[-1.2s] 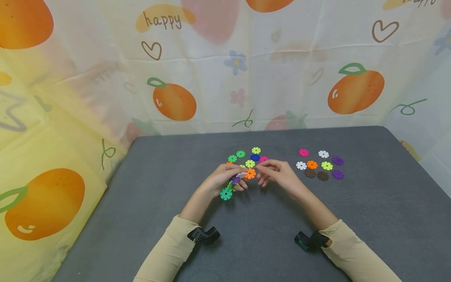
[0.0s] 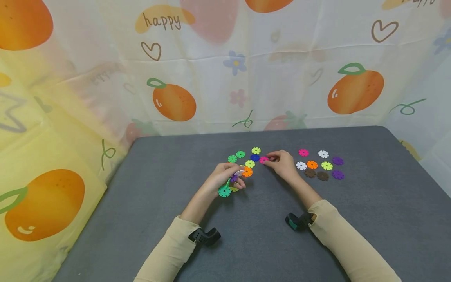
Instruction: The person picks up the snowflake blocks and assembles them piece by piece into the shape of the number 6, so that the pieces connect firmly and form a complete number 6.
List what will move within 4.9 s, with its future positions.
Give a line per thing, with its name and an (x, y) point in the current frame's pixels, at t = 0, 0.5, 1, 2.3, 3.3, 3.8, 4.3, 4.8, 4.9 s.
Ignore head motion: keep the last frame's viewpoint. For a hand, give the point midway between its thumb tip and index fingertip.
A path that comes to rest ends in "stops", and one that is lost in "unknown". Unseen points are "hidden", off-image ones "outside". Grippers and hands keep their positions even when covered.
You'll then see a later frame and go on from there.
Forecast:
pink snowflake block: (264, 160) (264, 163) (265, 165) (255, 168) stops
right hand: (261, 159) (261, 162) (259, 164) (253, 171) stops

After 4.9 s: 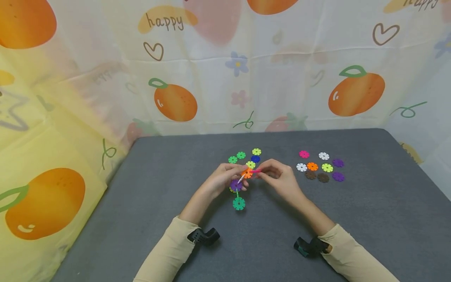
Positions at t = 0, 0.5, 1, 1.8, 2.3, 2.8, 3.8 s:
multicolored snowflake block chain: (236, 185) (236, 184) (234, 176) stops
pink snowflake block: (256, 171) (257, 169) (258, 163) (263, 160) (259, 164) stops
left hand: (244, 169) (243, 170) (241, 164) (237, 162) (239, 164) stops
right hand: (253, 172) (253, 172) (254, 165) (259, 163) (255, 168) stops

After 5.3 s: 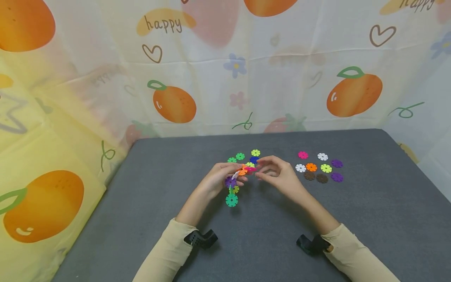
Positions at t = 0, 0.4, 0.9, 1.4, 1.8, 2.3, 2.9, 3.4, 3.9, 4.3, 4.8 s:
yellow snowflake block: (250, 164) (250, 164) (250, 164) (250, 164) (250, 166) (252, 168) (253, 171) (257, 173) stops

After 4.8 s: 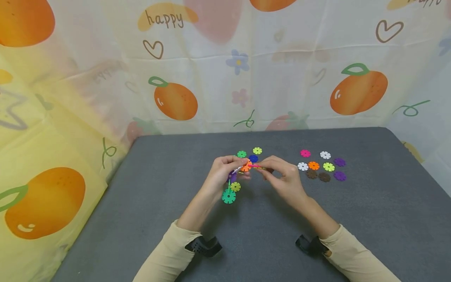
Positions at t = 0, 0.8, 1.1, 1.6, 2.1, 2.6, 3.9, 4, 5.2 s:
right hand: (252, 170) (254, 166) (253, 166) (252, 165) (254, 167) (254, 167) (259, 160) (259, 161) (255, 162)

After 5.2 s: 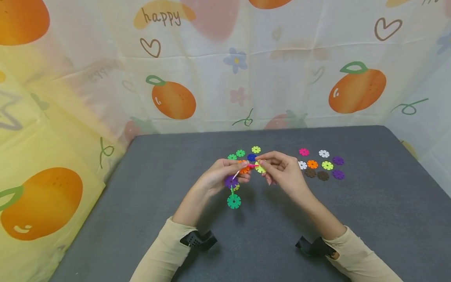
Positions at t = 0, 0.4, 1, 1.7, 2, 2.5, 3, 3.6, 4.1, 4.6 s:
pink snowflake block: (252, 166) (251, 166) (249, 170) (240, 173) (238, 172) (238, 173) (237, 173) (236, 172) (235, 171) (237, 168)
yellow snowflake block: (260, 167) (259, 167) (257, 169) (246, 171) (244, 170) (244, 171) (244, 170) (243, 170) (242, 169) (245, 164)
blue snowflake block: (252, 157) (252, 157) (252, 157) (252, 157) (252, 157) (252, 157) (252, 161) (258, 162) (257, 165) (256, 166)

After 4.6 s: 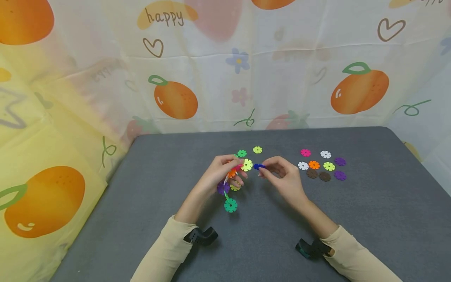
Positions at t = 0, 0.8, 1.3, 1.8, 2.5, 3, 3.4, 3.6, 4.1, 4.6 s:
multicolored snowflake block chain: (226, 181) (229, 185) (229, 186) (229, 184) (232, 186) (235, 185) (231, 188) stops
right hand: (256, 169) (255, 173) (255, 176) (254, 169) (253, 172) (255, 168) (253, 171) (253, 166) (255, 154) (254, 149)

